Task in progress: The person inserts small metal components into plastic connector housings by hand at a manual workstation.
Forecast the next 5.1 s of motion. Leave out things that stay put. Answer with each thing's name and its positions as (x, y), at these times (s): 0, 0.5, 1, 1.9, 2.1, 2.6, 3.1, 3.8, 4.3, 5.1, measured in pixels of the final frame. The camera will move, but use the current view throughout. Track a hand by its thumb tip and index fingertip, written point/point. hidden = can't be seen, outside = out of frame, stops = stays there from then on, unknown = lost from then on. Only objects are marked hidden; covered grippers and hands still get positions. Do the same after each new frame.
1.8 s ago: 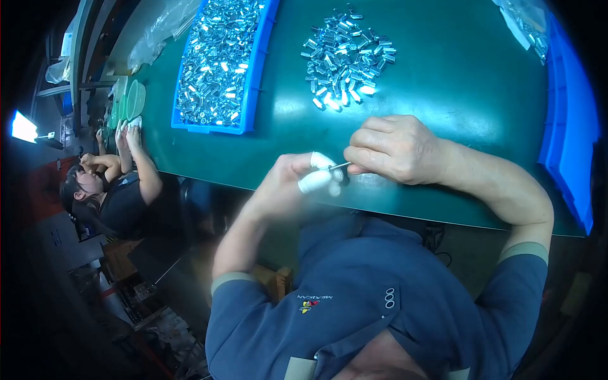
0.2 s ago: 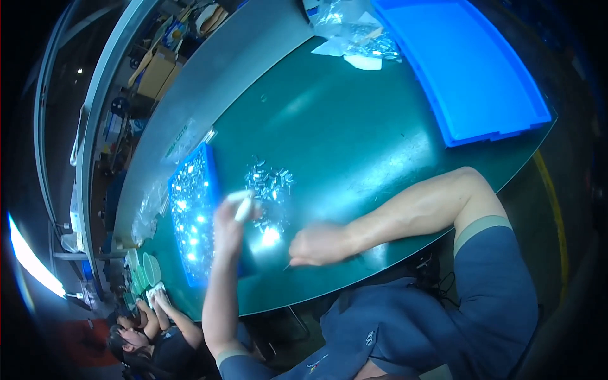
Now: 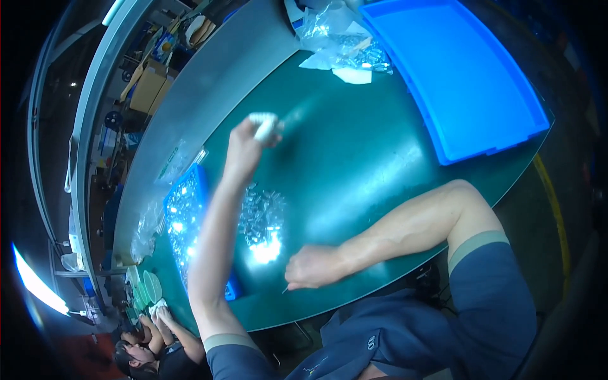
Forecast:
thin metal rod: (286, 290) (286, 294) (287, 295) (292, 287) (292, 287) (287, 268) (283, 248) (302, 257) (303, 258) (301, 253)
small shiny metal sleeve: hidden hidden hidden hidden hidden hidden (267, 257) (283, 267) (288, 265) (290, 260)
left hand: (273, 119)/(277, 120) (310, 39)/(310, 45) (330, 44)/(327, 40) (245, 184)/(243, 171) (248, 185)/(247, 175) (251, 206)/(245, 201) (274, 262)/(267, 255) (287, 267)/(286, 260) (292, 267)/(292, 259) (294, 266)/(291, 256)
right hand: (291, 290)/(301, 279) (291, 296)/(300, 285) (291, 295)/(300, 286) (298, 285)/(303, 275) (298, 284)/(301, 274) (287, 267)/(295, 261) (291, 245)/(297, 246) (305, 257)/(317, 258) (306, 256)/(319, 258) (303, 257)/(308, 253)

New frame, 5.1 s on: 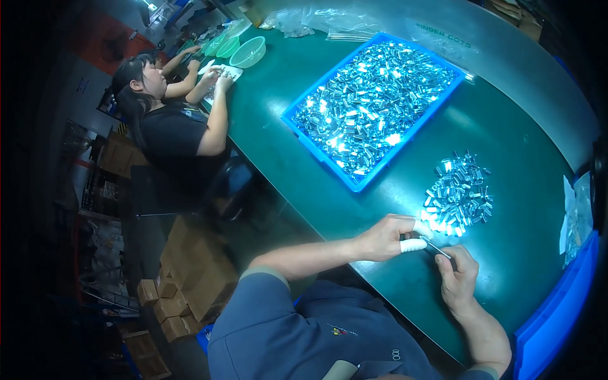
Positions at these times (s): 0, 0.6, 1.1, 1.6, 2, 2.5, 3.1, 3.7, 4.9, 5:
thin metal rod: (440, 251) (436, 249) (431, 259) (431, 252) (426, 249) (427, 239) (431, 239) (447, 227) (436, 241) (433, 243)
small shiny metal sleeve: (425, 238) (423, 242) (425, 256) (418, 247) (419, 246) hidden hidden hidden hidden hidden
small shiny metal sleeve: hidden hidden hidden hidden hidden hidden hidden (433, 217) (428, 236) (423, 238)
left hand: (422, 247)/(429, 237) (422, 252)/(428, 241) (423, 262)/(430, 252) (418, 254)/(426, 244) (417, 251)/(423, 242) (388, 67)/(383, 59) (475, 170)/(482, 163) (429, 223)/(436, 215) (430, 246)/(434, 234) (429, 250)/(430, 238)
right hand: (439, 256)/(441, 256) (446, 254)/(444, 254) (437, 257)/(434, 270) (434, 254)/(431, 257) (432, 253)/(429, 262) (441, 242)/(433, 254) (441, 243)/(434, 253) (455, 237)/(446, 239) (446, 244)/(437, 250) (442, 248)/(438, 251)

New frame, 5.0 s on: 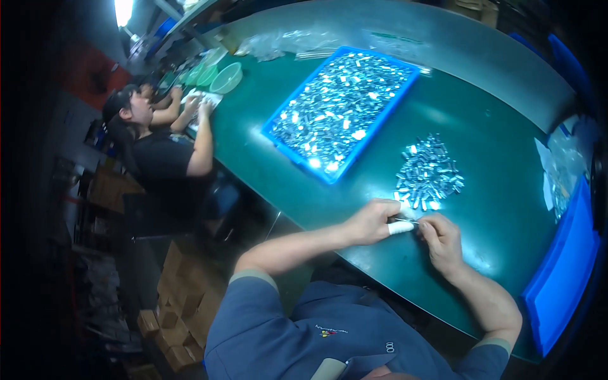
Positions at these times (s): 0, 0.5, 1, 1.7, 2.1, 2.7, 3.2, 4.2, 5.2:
thin metal rod: (412, 221) (418, 227) (416, 226) (405, 226) (409, 218) (404, 218) (410, 213) (422, 212) (422, 218)
small shiny metal sleeve: hidden hidden hidden hidden hidden hidden (423, 141) (406, 202) (412, 215)
left hand: (409, 228)/(408, 218) (408, 232)/(408, 222) (407, 234)/(407, 223) (392, 227)/(392, 220) (363, 122)/(361, 114) (400, 108)/(402, 99) (418, 141)/(421, 135) (403, 204)/(408, 197) (415, 223)/(418, 212)
right hand: (421, 224)/(419, 229) (422, 225)/(422, 234) (422, 228)/(422, 234) (409, 227)/(409, 230) (423, 218)/(419, 229) (419, 219)/(419, 234) (421, 217)/(418, 227) (432, 213)/(429, 220) (431, 213)/(425, 229)

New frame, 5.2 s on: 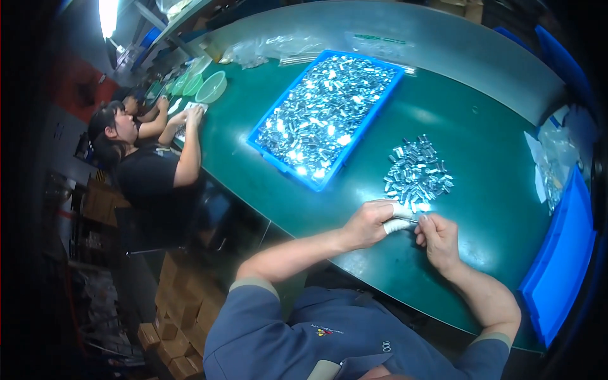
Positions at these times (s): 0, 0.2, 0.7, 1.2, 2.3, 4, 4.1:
thin metal rod: (414, 221) (419, 211) (399, 218) (385, 215) (403, 213) stops
small shiny metal sleeve: (404, 218) (397, 199) hidden hidden hidden hidden hidden
left hand: (407, 226)/(410, 216) (394, 202)/(394, 191) (332, 90)/(331, 81) (387, 136)/(395, 131) (388, 212)/(387, 201) (374, 181)/(371, 174) (367, 168)/(364, 162)
right hand: (423, 216)/(418, 232) (428, 212)/(421, 231) (414, 218)/(410, 234) (399, 216)/(399, 228) (418, 215)/(414, 219) (420, 214)/(416, 233) (420, 214)/(416, 233)

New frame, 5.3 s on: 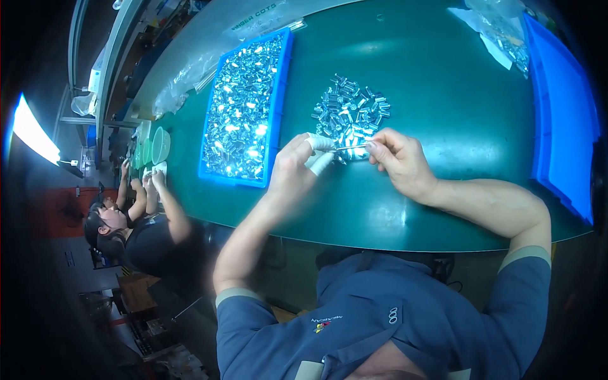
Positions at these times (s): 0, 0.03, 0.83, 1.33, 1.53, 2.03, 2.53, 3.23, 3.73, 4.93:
thin metal rod: (353, 147) (353, 147) (366, 160) (370, 166) (371, 169) (368, 172) (372, 172) (370, 167) (371, 170) (360, 161)
small shiny metal sleeve: (332, 150) (332, 150) (349, 166) (355, 171) (354, 174) (356, 176) (359, 175) (354, 174) (358, 176) hidden
left hand: (330, 156)/(329, 145) (331, 157)/(329, 145) (360, 174)/(356, 160) (364, 178)/(360, 165) (363, 180)/(359, 170) (365, 181)/(360, 170) (366, 182)/(360, 172) (366, 179)/(359, 169) (368, 182)/(361, 170) (284, 143)/(279, 137)
right hand: (368, 146)/(369, 152) (367, 147)/(368, 152) (374, 155)/(380, 172) (376, 157)/(382, 165) (375, 160)/(385, 171) (374, 165)/(380, 169) (375, 165)/(387, 174) (376, 163)/(380, 165) (377, 167)/(381, 170) (374, 148)/(383, 168)

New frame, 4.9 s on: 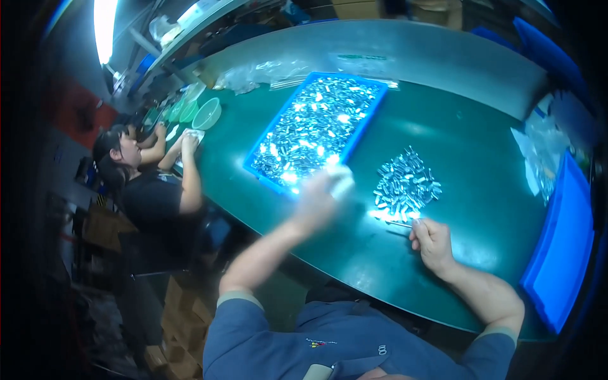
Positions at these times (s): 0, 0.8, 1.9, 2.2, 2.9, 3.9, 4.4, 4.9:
thin metal rod: (401, 224) (391, 224) (406, 207) (406, 211) (402, 226) (403, 219) (380, 236) (408, 206)
small shiny metal sleeve: hidden hidden (389, 196) (394, 204) (392, 222) hidden hidden hidden
left hand: (351, 181)/(349, 173) (396, 143)/(404, 133) (389, 203)/(389, 193) (392, 211)/(395, 202) (395, 228)/(399, 220) (332, 119)/(331, 112) (425, 181)/(434, 175) (388, 205)/(394, 196)
right hand: (418, 219)/(415, 238) (406, 224)/(404, 239) (416, 214)/(414, 222) (415, 215)/(412, 226) (408, 225)/(407, 244) (413, 218)/(409, 236) (393, 237)/(398, 244) (419, 211)/(413, 220)

